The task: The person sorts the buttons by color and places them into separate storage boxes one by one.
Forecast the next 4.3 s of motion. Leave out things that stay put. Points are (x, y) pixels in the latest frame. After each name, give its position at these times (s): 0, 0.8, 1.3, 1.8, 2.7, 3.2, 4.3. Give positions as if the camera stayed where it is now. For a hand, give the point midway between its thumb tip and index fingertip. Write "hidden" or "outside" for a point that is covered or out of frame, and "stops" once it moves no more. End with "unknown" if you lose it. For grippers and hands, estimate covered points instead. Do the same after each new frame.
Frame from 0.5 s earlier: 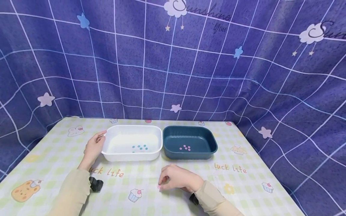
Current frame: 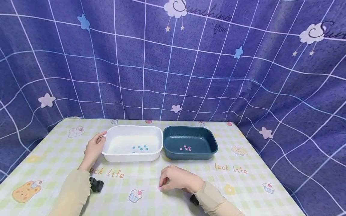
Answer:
small pink button: (159, 188) (158, 187) (157, 187) (157, 183) (167, 159) (175, 151) (187, 144)
right hand: (157, 188) (155, 187) (154, 187) (154, 184) (164, 160) (171, 152) (184, 144)

